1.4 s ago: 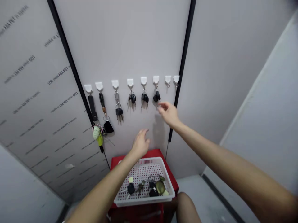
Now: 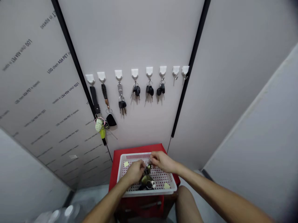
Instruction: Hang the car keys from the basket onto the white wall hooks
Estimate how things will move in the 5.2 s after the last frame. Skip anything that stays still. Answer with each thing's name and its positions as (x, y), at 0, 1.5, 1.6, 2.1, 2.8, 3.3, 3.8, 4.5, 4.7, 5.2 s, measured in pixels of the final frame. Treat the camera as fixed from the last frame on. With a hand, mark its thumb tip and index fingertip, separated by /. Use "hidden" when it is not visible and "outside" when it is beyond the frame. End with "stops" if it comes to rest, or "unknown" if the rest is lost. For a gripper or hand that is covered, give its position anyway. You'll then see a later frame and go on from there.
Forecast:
brass key bunch with oval tag: (147, 173) (160, 137) (161, 138) (160, 132) (170, 106) (174, 93) (172, 95) stops
car key with black remote fob: (148, 185) (148, 185) (148, 185) (148, 185) (148, 185) (148, 185) (148, 185) (147, 153) (148, 151) (161, 131)
left hand: (142, 168)/(145, 169) (150, 127)/(150, 126) (151, 127)/(151, 125) (159, 124)/(161, 124) (162, 114)/(163, 110) (160, 117)/(160, 113) (140, 177)/(143, 168) (144, 152)/(142, 154) (144, 145)/(142, 146) (153, 131)/(155, 133)
right hand: (152, 159)/(153, 164) (159, 131)/(157, 138) (160, 130)/(158, 138) (164, 126)/(159, 126) (173, 89)/(171, 88) (180, 77)/(177, 76) (157, 154)/(151, 149) (149, 158)/(146, 155) (149, 153)/(147, 156) (166, 127)/(165, 132)

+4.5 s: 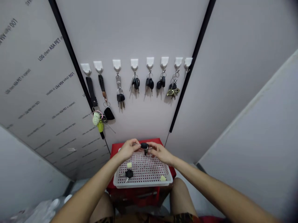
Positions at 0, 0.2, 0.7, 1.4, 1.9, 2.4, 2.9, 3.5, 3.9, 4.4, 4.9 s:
black lanyard keychain with green charms: (96, 114) (96, 114) (96, 114) (96, 114) (96, 114) (96, 114) (96, 114) (85, 114) (71, 104) (101, 142) hidden
leather strap keychain with black fob: (107, 105) (107, 105) (107, 105) (107, 105) (107, 105) (107, 105) (107, 105) (90, 94) (74, 81) (110, 128) (137, 144)
key bunch with silver clip: (121, 95) (121, 95) (121, 95) (121, 95) (121, 95) (121, 95) (121, 95) (117, 81) (123, 101) (138, 144) hidden
car key with black remote fob: (145, 147) (145, 145) (159, 125) (188, 77) (184, 82) stops
left hand: (142, 146)/(140, 148) (142, 139)/(140, 141) (152, 125)/(153, 127) (161, 107)/(164, 108) (139, 125)/(138, 121) (118, 98)/(92, 73) (101, 94)/(78, 78) (74, 69)/(78, 70) (69, 61)/(70, 66) (109, 104)/(110, 107) (135, 148)/(135, 137)
right hand: (147, 152)/(144, 149) (146, 147)/(145, 150) (165, 121)/(164, 126) (192, 68)/(190, 68) (187, 89)/(184, 87) (140, 96)/(152, 62) (126, 95)/(129, 80) (110, 73)/(114, 73) (117, 94)/(116, 92) (140, 146)/(137, 146) (152, 126)/(148, 124)

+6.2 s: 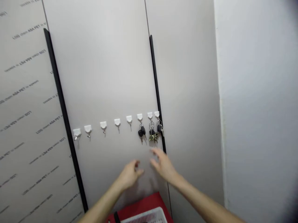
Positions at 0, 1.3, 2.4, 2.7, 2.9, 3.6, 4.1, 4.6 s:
bunch of black-headed keys: (142, 132) (142, 115) hidden hidden hidden hidden hidden hidden
brass key bunch with oval tag: (153, 135) (162, 138) outside stops
left hand: (143, 172)/(141, 165) (142, 110)/(143, 111) unknown
right hand: (153, 162)/(149, 153) (161, 126)/(161, 128) outside (127, 210)/(129, 219) (122, 172)/(122, 193) (102, 178)/(101, 204) (100, 195)/(97, 220) outside

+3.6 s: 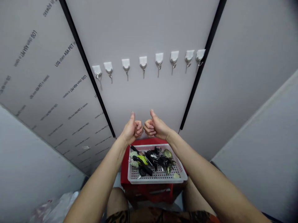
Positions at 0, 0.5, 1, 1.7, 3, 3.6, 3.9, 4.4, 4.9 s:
black lanyard keychain with green charms: (140, 162) (140, 162) (143, 161) (134, 148) (139, 155) (124, 136) (99, 105) (105, 114) (107, 115)
left hand: (133, 113)/(138, 129) (143, 132)/(142, 142) (141, 164)/(146, 155) (127, 136)/(127, 135) (133, 142)/(136, 141) (108, 99)/(109, 97) (91, 70)/(87, 69) (92, 77)/(96, 79) (132, 144)/(136, 141)
right hand: (151, 110)/(153, 127) (146, 125)/(146, 140) (155, 161)/(149, 151) (146, 157)/(147, 159) (145, 147)/(145, 147) (116, 109)/(114, 114) (97, 83)/(100, 89) (99, 95)/(101, 100) (137, 147)/(136, 148)

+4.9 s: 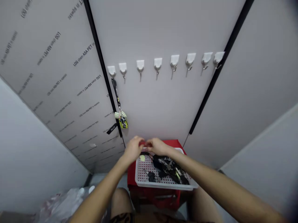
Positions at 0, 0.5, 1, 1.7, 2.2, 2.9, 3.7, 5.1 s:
leather strap keychain with black fob: (156, 160) (153, 158) (153, 158) (128, 104) stops
bunch of black-headed keys: hidden hidden hidden hidden hidden hidden (145, 135) (141, 86)
left hand: (142, 145)/(145, 142) (146, 154)/(147, 155) (149, 143)/(146, 140) (129, 78)/(127, 80) (128, 83)/(129, 87) (160, 162)/(159, 156) (149, 126)/(149, 128) unknown
right hand: (146, 149)/(145, 149) (153, 160)/(152, 159) (151, 156)/(152, 150) (125, 91)/(126, 92) (126, 93)/(127, 95) (168, 158)/(165, 157) (150, 129)/(151, 132) (163, 115)/(163, 117)

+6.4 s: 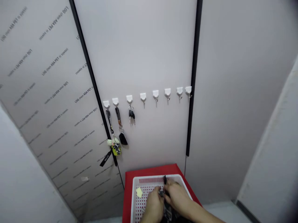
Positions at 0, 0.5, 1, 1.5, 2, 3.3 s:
key bunch with silver clip: (164, 198) (156, 176) (148, 156) (147, 118) stops
left hand: (161, 197)/(163, 189) (155, 172)/(152, 166) (147, 143)/(149, 140) (143, 112)/(143, 104) (150, 137)/(150, 129) (166, 190)/(168, 185)
right hand: (168, 195)/(164, 194) (159, 180)/(156, 178) (151, 148)/(150, 153) (146, 107)/(145, 110) (152, 129)/(149, 129) (166, 179)/(167, 179)

